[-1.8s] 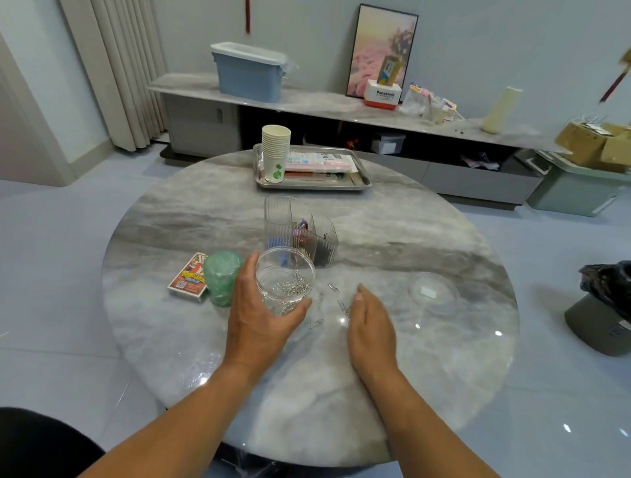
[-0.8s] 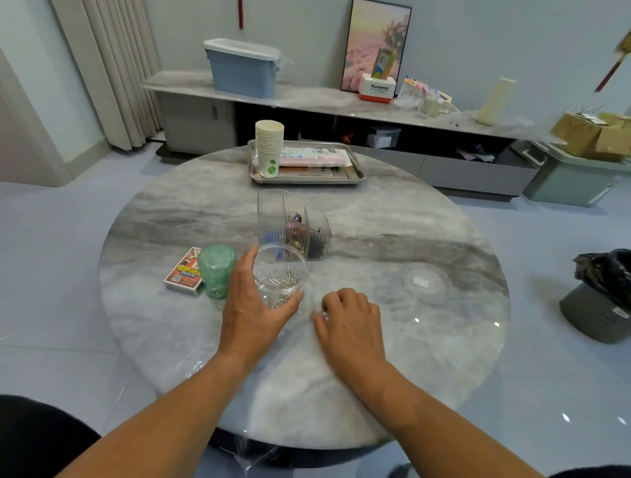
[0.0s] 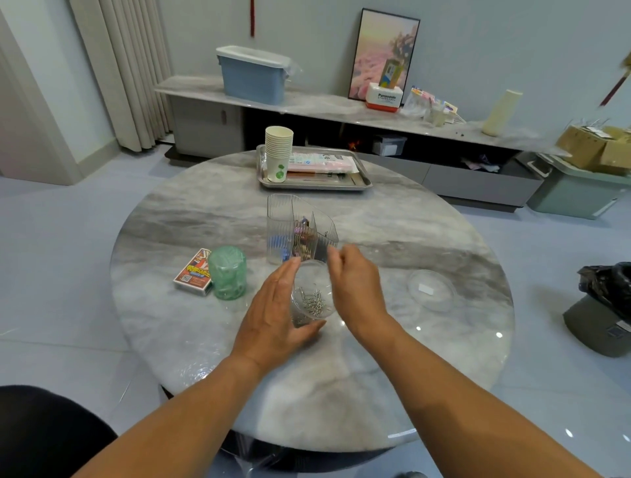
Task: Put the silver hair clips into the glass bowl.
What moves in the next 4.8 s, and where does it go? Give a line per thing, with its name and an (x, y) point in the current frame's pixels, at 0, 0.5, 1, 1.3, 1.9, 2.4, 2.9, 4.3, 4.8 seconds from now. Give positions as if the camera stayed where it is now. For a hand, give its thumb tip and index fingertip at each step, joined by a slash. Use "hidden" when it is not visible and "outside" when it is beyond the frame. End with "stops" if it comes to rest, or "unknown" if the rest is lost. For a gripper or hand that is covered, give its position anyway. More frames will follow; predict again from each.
clear round bowl: (313, 293) (298, 284) (298, 281) (296, 276) (296, 276) (296, 276) (297, 276) (317, 299) (314, 302)
silver hair clips: (352, 334) (368, 344) (360, 339) (355, 332) (351, 348) (338, 357) (346, 363) (350, 361) (352, 360)
left hand: (322, 321)/(294, 257) (314, 305)/(271, 252) (303, 295)/(289, 264) (294, 302)/(298, 283) (340, 360)/(356, 311) (334, 357)/(332, 346) (308, 300)/(275, 251) (322, 328)/(310, 262) (323, 331)/(301, 265)
right hand: (331, 246)/(337, 270) (340, 265)/(335, 270) (378, 325)/(363, 302) (370, 316)/(362, 292) (358, 374)/(349, 333) (344, 360)/(339, 344) (348, 338)/(341, 338) (354, 356)/(349, 343) (364, 336)/(358, 334)

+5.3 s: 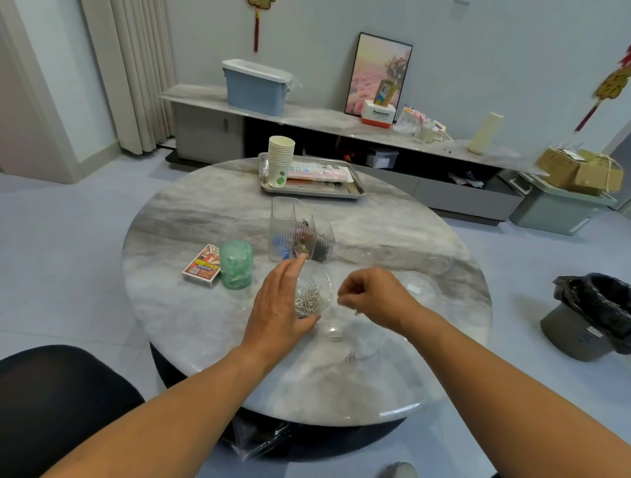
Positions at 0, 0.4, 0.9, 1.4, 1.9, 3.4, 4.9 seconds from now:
clear round bowl: (313, 292) (312, 291) (318, 293) (319, 295) (325, 302) (341, 294) (330, 294)
clear round lid: (420, 288) (420, 288) (420, 288) (420, 288) (420, 288) (352, 272) (336, 278)
silver hair clips: (347, 353) (350, 355) (352, 360) (350, 356) (328, 309) (341, 302) hidden
left hand: (317, 317)/(301, 256) (317, 320)/(301, 258) (322, 322)/(309, 261) (324, 324)/(309, 261) (337, 327)/(318, 261) (362, 309)/(337, 257) (347, 314)/(335, 271)
right hand: (340, 300)/(342, 297) (342, 338)/(343, 338) (362, 356)/(351, 352) (361, 353)/(367, 356) (333, 294)/(334, 292) (345, 281)/(369, 268) (329, 294)/(325, 257)

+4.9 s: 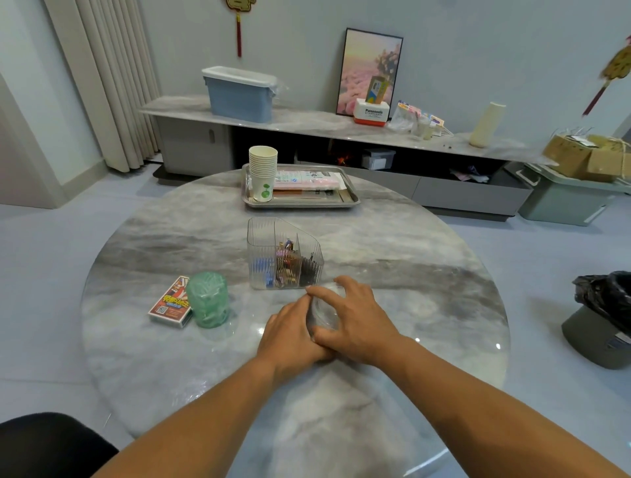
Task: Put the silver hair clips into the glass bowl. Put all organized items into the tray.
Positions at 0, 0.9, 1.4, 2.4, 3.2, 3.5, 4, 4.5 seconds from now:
clear round bowl: (321, 320) (313, 314) (314, 306) (359, 318) stops
clear round lid: (324, 306) (317, 295) (319, 290) (361, 308) stops
silver hair clips: hidden (318, 324) (317, 322) (356, 319) stops
steel tray: (302, 190) (302, 190) (302, 190) (302, 190) (299, 190) (300, 209) (301, 229) (299, 234)
stack of paper cups: (262, 173) (262, 173) (262, 173) (262, 173) (262, 173) (257, 191) (253, 215) (251, 218)
packet of straws: (309, 180) (309, 180) (309, 180) (309, 180) (309, 180) (309, 195) (311, 212) (318, 205)
left hand: (337, 351)/(323, 298) (314, 261)/(343, 294) (297, 270)/(338, 277) (265, 199)/(280, 189) (252, 214)/(269, 204) (250, 236)/(265, 228) (232, 265)/(235, 262) (245, 246)/(219, 226)
right hand: (316, 328)/(309, 284) (318, 291)/(308, 259) (320, 272)/(319, 248) (346, 245)/(338, 261) (331, 213)/(320, 211) (338, 232)/(322, 235) (335, 271)/(323, 265) (275, 270)/(274, 218)

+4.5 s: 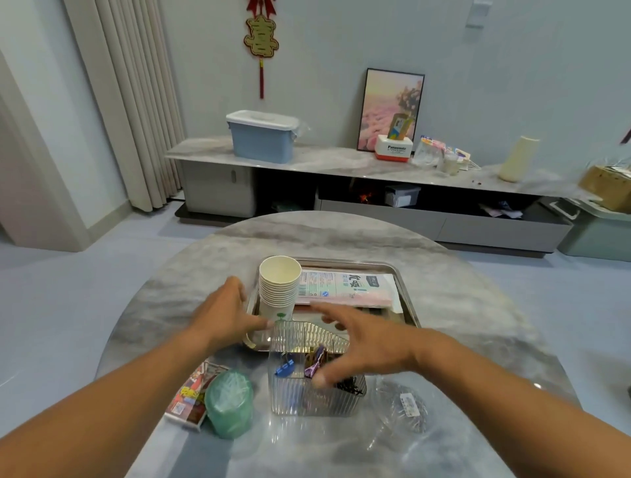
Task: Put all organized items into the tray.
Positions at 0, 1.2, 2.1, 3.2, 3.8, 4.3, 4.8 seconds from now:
clear round bowl: (400, 412) (400, 412) (400, 412) (399, 311) (374, 319) (389, 332) (389, 332)
clear round lid: (404, 404) (404, 404) (404, 404) (401, 300) (378, 311) (392, 326) (392, 326)
clear ribbed organizer: (313, 370) (320, 305) (326, 306) stops
green plastic container: (230, 402) (230, 402) (230, 402) (230, 402) (296, 369) (338, 370) (341, 372)
red playing card box: (194, 395) (194, 395) (194, 395) (194, 395) (194, 395) (194, 395) (216, 389)
left hand: (273, 323)/(245, 299) (267, 322)/(263, 274) (264, 318)/(258, 261) (303, 378)/(284, 327) (293, 398)/(295, 348) (316, 392)/(320, 359) (225, 421)/(197, 359)
right hand: (314, 379)/(307, 300) (324, 327)/(316, 264) (332, 313)/(344, 258) (394, 330)/(400, 267) (361, 324)/(377, 292) (333, 394)/(330, 333) (330, 392)/(334, 336)

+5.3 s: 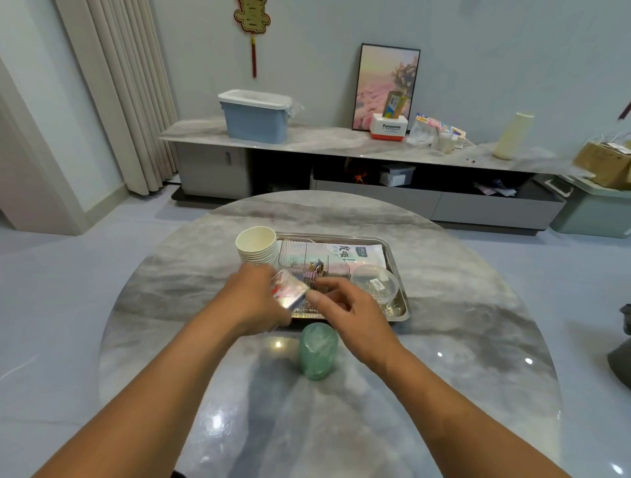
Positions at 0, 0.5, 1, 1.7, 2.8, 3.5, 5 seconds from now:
steel tray: (330, 279) (330, 279) (323, 281) (328, 287) (324, 294) stops
stack of paper cups: (257, 248) (257, 248) (257, 248) (257, 248) (272, 235) (203, 212) (229, 232)
green plastic container: (318, 350) (318, 350) (324, 326) (336, 278) (327, 208) (257, 247) hidden
red playing card box: (289, 289) (383, 270) (359, 290) stops
left hand: (287, 318)/(282, 291) (349, 348)/(327, 289) (330, 345)/(327, 302) (357, 298)/(335, 248) (281, 268)/(274, 236) (238, 237)/(210, 225) (272, 284)/(259, 256)
right hand: (310, 293)/(313, 282) (388, 272)/(400, 272) (415, 307)/(403, 302) (390, 262)/(387, 276) (335, 212)/(348, 202) (262, 259)/(274, 245) (252, 260)/(244, 222)

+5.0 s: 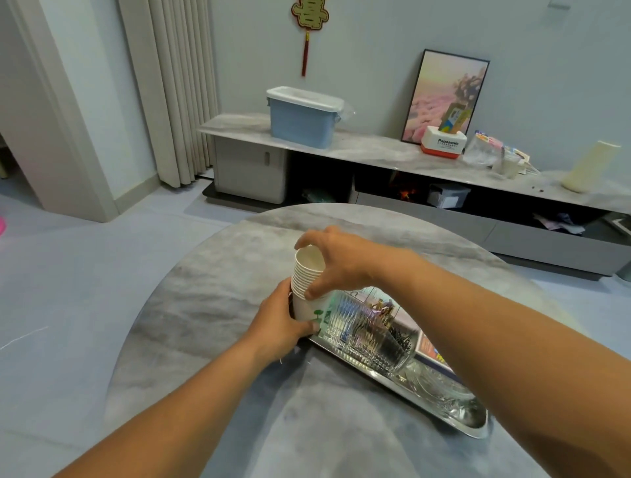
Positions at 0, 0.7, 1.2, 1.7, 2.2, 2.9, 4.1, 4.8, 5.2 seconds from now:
steel tray: (389, 357) (389, 357) (389, 357) (401, 350) (410, 359) (406, 359) (401, 355) (408, 368) (408, 368)
stack of paper cups: (310, 283) (319, 266) (318, 268) (350, 245) (350, 245) (350, 245) (350, 245) (350, 245) (364, 244)
green plastic container: hidden (348, 277) (367, 268) (367, 268) (367, 268) (367, 268) (367, 268) (367, 268) (387, 269)
left hand: (320, 324)/(306, 286) (320, 311)/(320, 271) (329, 320)/(309, 280) (317, 306)/(310, 302) (329, 278)/(323, 248) (349, 240)/(306, 220) (338, 303)/(337, 278) (337, 247)/(315, 231) (361, 272)/(347, 235)
right hand: (304, 295)/(296, 244) (338, 267)/(346, 256) (369, 254)/(377, 257) (403, 278)/(393, 276) (416, 280)/(415, 280) (393, 228)/(387, 236) (405, 291)/(404, 305) (416, 258)/(409, 272) (399, 281)/(375, 248)

